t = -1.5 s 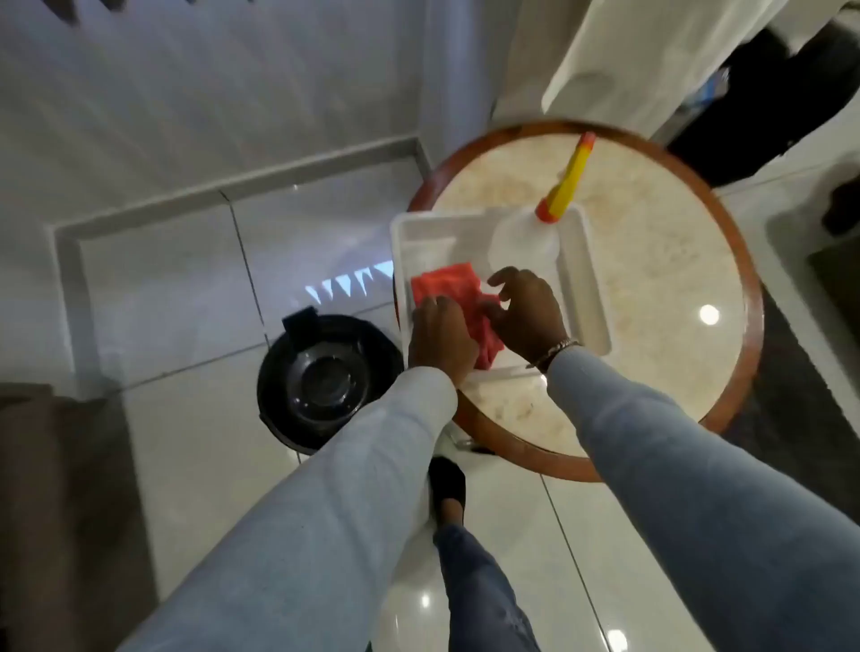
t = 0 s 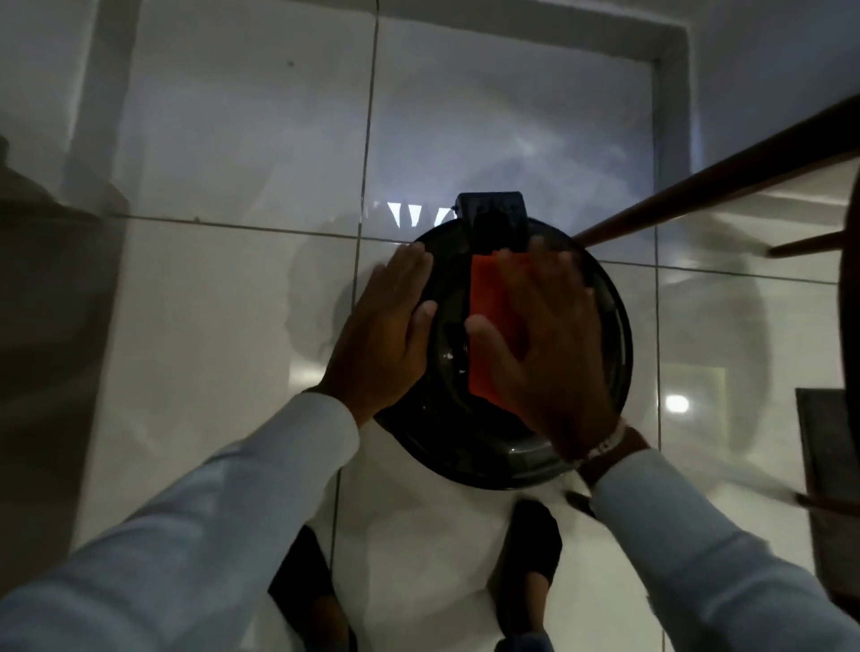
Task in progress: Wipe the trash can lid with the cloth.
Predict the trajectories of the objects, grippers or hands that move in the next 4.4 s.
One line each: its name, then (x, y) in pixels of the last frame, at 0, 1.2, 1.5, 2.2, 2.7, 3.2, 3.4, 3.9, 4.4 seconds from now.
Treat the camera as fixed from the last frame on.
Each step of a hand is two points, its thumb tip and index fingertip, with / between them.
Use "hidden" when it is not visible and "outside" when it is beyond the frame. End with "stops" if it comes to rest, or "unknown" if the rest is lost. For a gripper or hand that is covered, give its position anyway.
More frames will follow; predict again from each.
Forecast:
red cloth: (517, 327) (516, 319) (527, 310) (532, 356) (499, 345) (447, 339) (479, 346) (437, 345) (521, 401)
left hand: (426, 302)/(422, 255) (439, 296)/(438, 246) (438, 293)/(438, 244) (509, 303)/(491, 238) (541, 368)/(528, 329) (474, 341)/(437, 298) (531, 368)/(508, 317) (455, 348)/(403, 321) (563, 417)/(482, 377)
right hand: (474, 321)/(510, 253) (482, 329)/(487, 277) (487, 309)/(502, 258) (593, 282)/(588, 241) (575, 283)/(572, 251) (579, 287)/(575, 249) (567, 284)/(572, 252) (570, 288)/(578, 253) (589, 285)/(581, 248)

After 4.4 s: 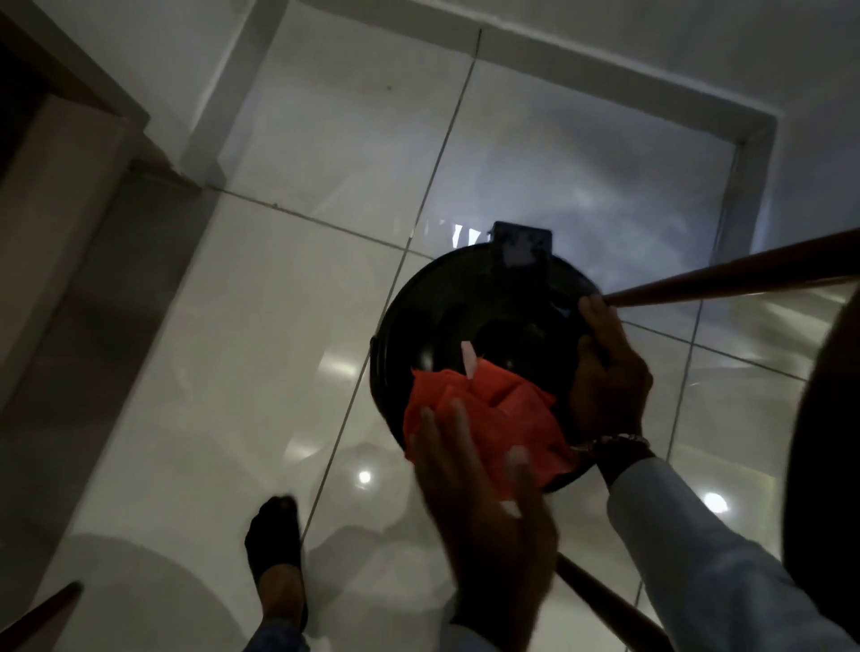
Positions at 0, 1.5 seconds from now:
red cloth: (486, 423) (734, 506)
left hand: (518, 447)/(459, 394) (783, 382)/(724, 369)
right hand: (588, 339)/(589, 303) outside/(800, 431)

